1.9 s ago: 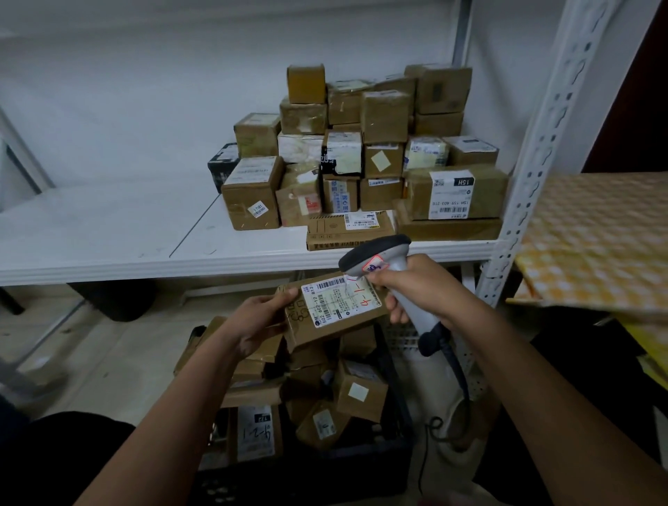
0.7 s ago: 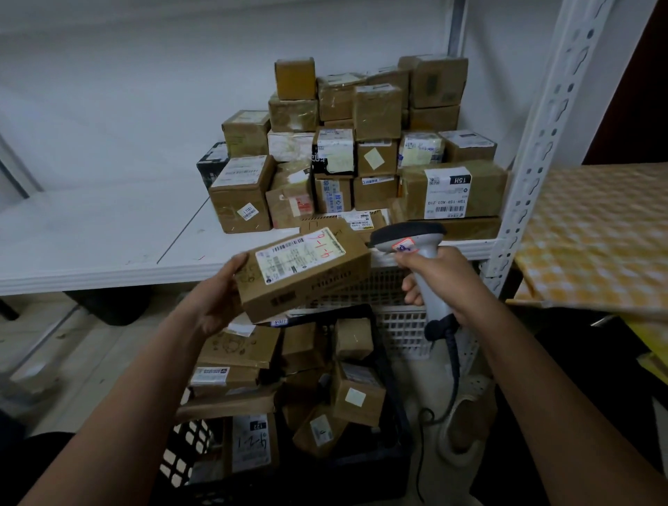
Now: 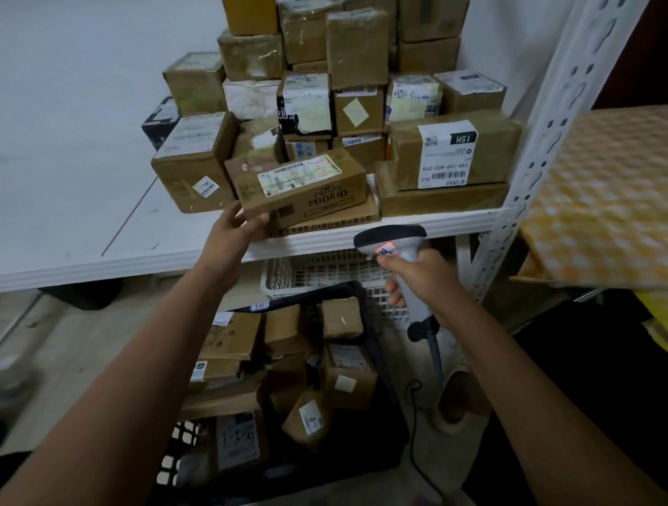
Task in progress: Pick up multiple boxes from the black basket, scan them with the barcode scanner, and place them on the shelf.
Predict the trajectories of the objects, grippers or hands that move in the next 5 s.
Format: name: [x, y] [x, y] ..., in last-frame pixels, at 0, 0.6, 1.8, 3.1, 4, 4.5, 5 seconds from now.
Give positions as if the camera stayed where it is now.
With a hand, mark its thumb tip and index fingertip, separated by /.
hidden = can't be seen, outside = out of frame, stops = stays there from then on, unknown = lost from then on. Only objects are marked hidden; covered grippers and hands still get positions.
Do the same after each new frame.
gray handheld barcode scanner: [403, 263] [369, 280] [318, 320] [408, 310] [391, 297] [375, 294] [375, 317]
brown MIORIO cardboard box: [301, 189] [315, 194] stops
flat cardboard box with blue-and-white label: [222, 398] [222, 398] [227, 351] [298, 332] [302, 324] [283, 315] [287, 309]
left hand: [265, 217]/[259, 203] [241, 226]/[232, 211] [221, 338]/[217, 332] [256, 359]/[256, 315] [252, 338]/[259, 329] [239, 330]/[240, 314] [245, 328]/[247, 309]
right hand: [378, 256]/[383, 271] [347, 279]/[352, 294] [298, 325]/[310, 344] [379, 305]/[383, 310] [371, 301]/[379, 301] [348, 305]/[353, 317] [347, 331]/[363, 346]

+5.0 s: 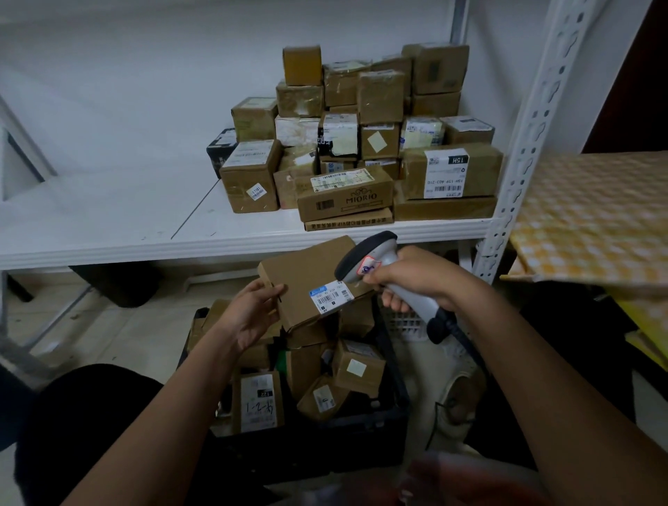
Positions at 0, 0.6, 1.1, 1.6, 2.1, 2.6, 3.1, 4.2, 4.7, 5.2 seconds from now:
gray handheld barcode scanner: [386, 268] [384, 269] [398, 242] [412, 240] [397, 257] [373, 271] [309, 296] [325, 299] [338, 295] [351, 296]
flat cardboard box with blue-and-white label: [316, 281] [316, 281] [295, 265] [331, 172] [342, 175] stops
cardboard box printed with Happy and doodles: [218, 313] [218, 313] [218, 313] [218, 313] [218, 313] [218, 313] [218, 313] [271, 308] [292, 312] [295, 323]
left hand: [284, 290]/[284, 280] [284, 290]/[282, 280] [245, 266]/[252, 267] [287, 164]/[293, 168] [314, 195]/[303, 181] [289, 214]/[272, 204] [212, 311]/[201, 312] [257, 315]/[231, 316] [274, 318]/[258, 314] [265, 320]/[268, 322]
right hand: [366, 277]/[377, 289] [364, 279]/[372, 292] [374, 239]/[380, 262] [392, 237]/[394, 258] [380, 256]/[385, 274] [357, 271]/[361, 289] [291, 299]/[301, 312] [308, 301]/[317, 316] [323, 298]/[330, 312] [338, 297]/[344, 314]

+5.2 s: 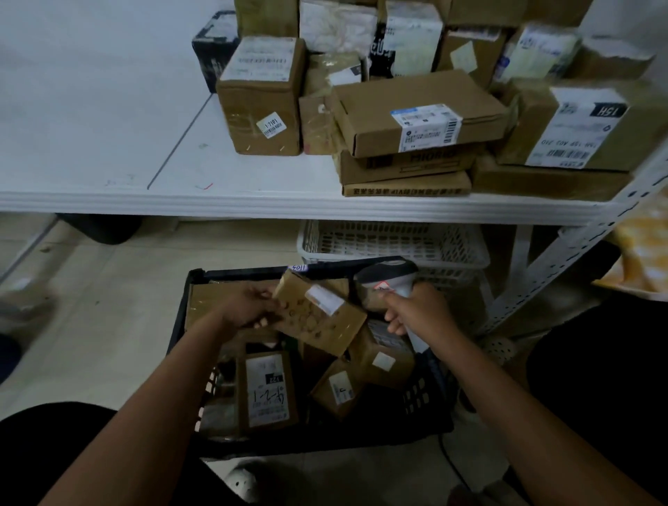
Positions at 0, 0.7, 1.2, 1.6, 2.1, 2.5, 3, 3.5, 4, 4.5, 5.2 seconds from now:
gray handheld barcode scanner: [398, 291] [414, 308] [434, 303] [498, 290] [528, 310] [519, 302] [545, 276] [523, 268] [496, 265] [434, 285] [339, 317]
cardboard box printed with Happy and doodles: [317, 312] [303, 368] [314, 322] [348, 281] [358, 272] [358, 270] [318, 232] [418, 97] [427, 93] stops
flat plain cardboard box with white label: [217, 297] [217, 297] [217, 297] [217, 297] [217, 297] [217, 297] [217, 297] [217, 297] [217, 297] [217, 297] [239, 300]
left hand: [279, 305]/[282, 305] [277, 347]/[275, 344] [270, 320]/[264, 290] [299, 293]/[287, 256] [313, 287]/[301, 254] [314, 286]/[301, 255] [248, 261]/[243, 229] [362, 61]/[355, 79] [415, 109]/[365, 80] [284, 222]/[263, 197] [221, 315]/[194, 308]
right hand: [380, 291]/[386, 315] [394, 309]/[399, 328] [409, 303]/[411, 317] [461, 294]/[458, 306] [487, 320]/[487, 334] [482, 313]/[474, 321] [506, 267]/[499, 284] [488, 261]/[487, 281] [467, 257]/[468, 273] [410, 285]/[413, 307] [323, 325]/[335, 344]

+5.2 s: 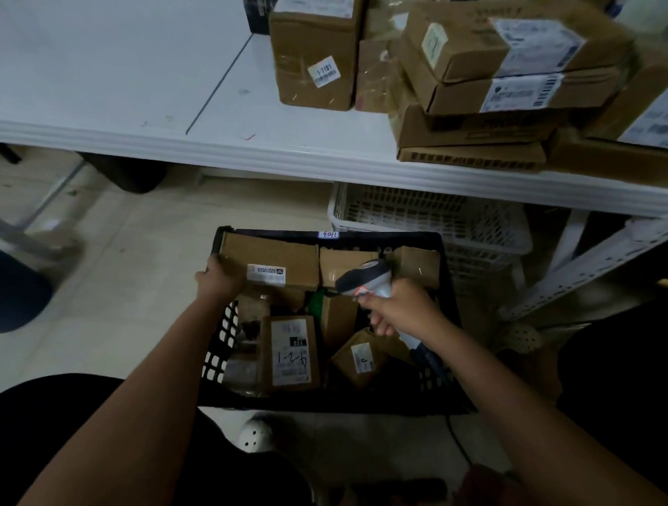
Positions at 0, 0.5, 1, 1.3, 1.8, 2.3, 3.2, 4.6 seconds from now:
gray handheld barcode scanner: [377, 290] [393, 286] [466, 266] [564, 270] [625, 290] [613, 277] [623, 256] [406, 291]
flat plain cardboard box with white label: [269, 262] [295, 255] [335, 273] [398, 270] [431, 267] [424, 266] [539, 9] [540, 3]
left hand: [250, 274]/[223, 265] [256, 267]/[253, 241] [291, 263]/[295, 261] [349, 261]/[356, 258] [390, 259]/[392, 257] [379, 258]/[380, 254] outside [274, 334]/[276, 347]
right hand: [359, 296]/[371, 316] [372, 291]/[380, 311] [439, 268]/[443, 286] [518, 271]/[516, 293] [572, 292]/[573, 315] [562, 278]/[557, 294] [589, 240]/[573, 263] [385, 293]/[391, 314]

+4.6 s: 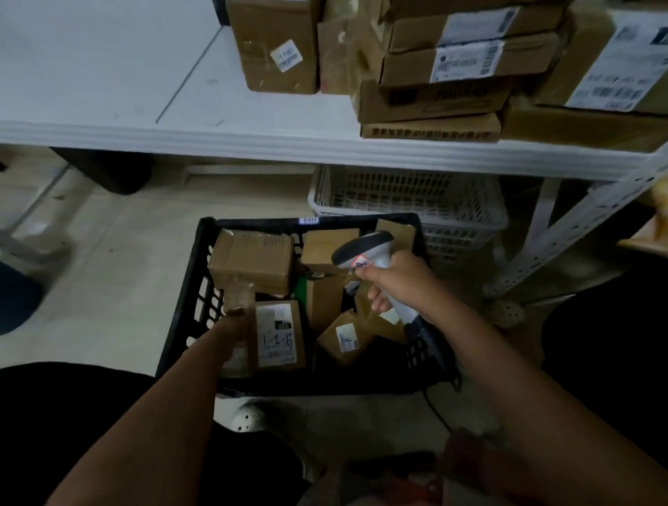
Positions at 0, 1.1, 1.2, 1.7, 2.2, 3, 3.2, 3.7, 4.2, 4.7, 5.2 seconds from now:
gray handheld barcode scanner: [377, 264] [397, 258] [409, 252] [516, 188] [542, 160] [548, 153] [512, 148] [427, 147] [351, 150] [320, 153] [330, 157]
small cardboard box with handwritten 1-2-6 label: [276, 335] [311, 311] [317, 302] [346, 220] [346, 172] [342, 179] [293, 183] [200, 76] [194, 90] [178, 48] [204, 25]
left hand: [257, 317]/[260, 330] [292, 286]/[281, 281] [295, 274]/[279, 267] [321, 186]/[291, 185] [313, 132]/[286, 136] [307, 146]/[278, 146] [251, 146]/[260, 175] [151, 35]/[167, 67] [219, 91]/[171, 52] [164, 78]/[144, 38] [170, 45]/[158, 8]
right hand: [356, 267]/[364, 288] [373, 263]/[378, 277] [385, 259]/[390, 274] [473, 198]/[471, 214] [491, 186]/[495, 204] [493, 175]/[502, 201] [468, 169]/[467, 196] [394, 161]/[404, 176] [325, 163]/[340, 179] [300, 163]/[316, 183] [313, 169]/[325, 184]

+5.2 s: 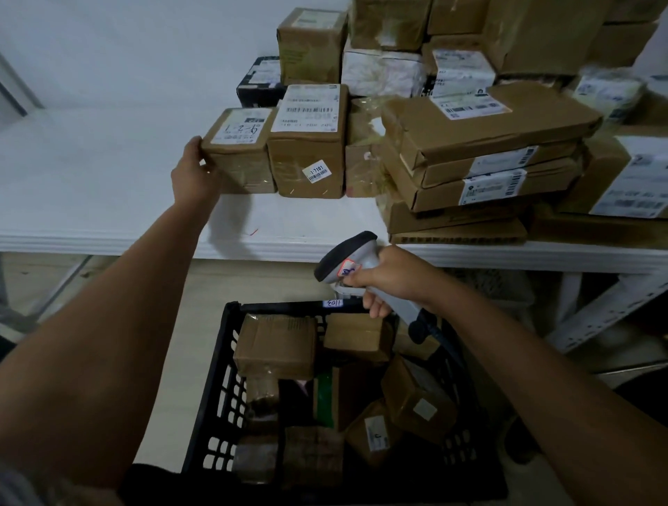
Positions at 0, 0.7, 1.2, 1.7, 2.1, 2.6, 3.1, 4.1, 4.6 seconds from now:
gray handheld barcode scanner: [362, 266] [411, 351] [411, 356] [411, 353] [433, 345] [496, 317] [517, 284] [505, 271] [563, 255]
taped brown cardboard box with shipping label: [276, 345] [276, 345] [275, 345] [283, 341] [296, 336] [289, 260] [339, 228] [336, 224] [343, 223]
left hand: [212, 167]/[203, 138] [275, 335]/[273, 316] [262, 339]/[237, 361] [268, 340]/[248, 354] [271, 346]/[265, 347] [311, 321]/[197, 245] [344, 295]/[321, 212] [346, 271]/[325, 253] [356, 289]/[317, 258]
right hand: [347, 280]/[357, 289] [397, 364]/[416, 387] [397, 363]/[410, 384] [395, 361]/[405, 378] [410, 347]/[415, 364] [464, 317]/[465, 339] [480, 282]/[478, 309] [471, 273]/[469, 295] [504, 263]/[505, 279]

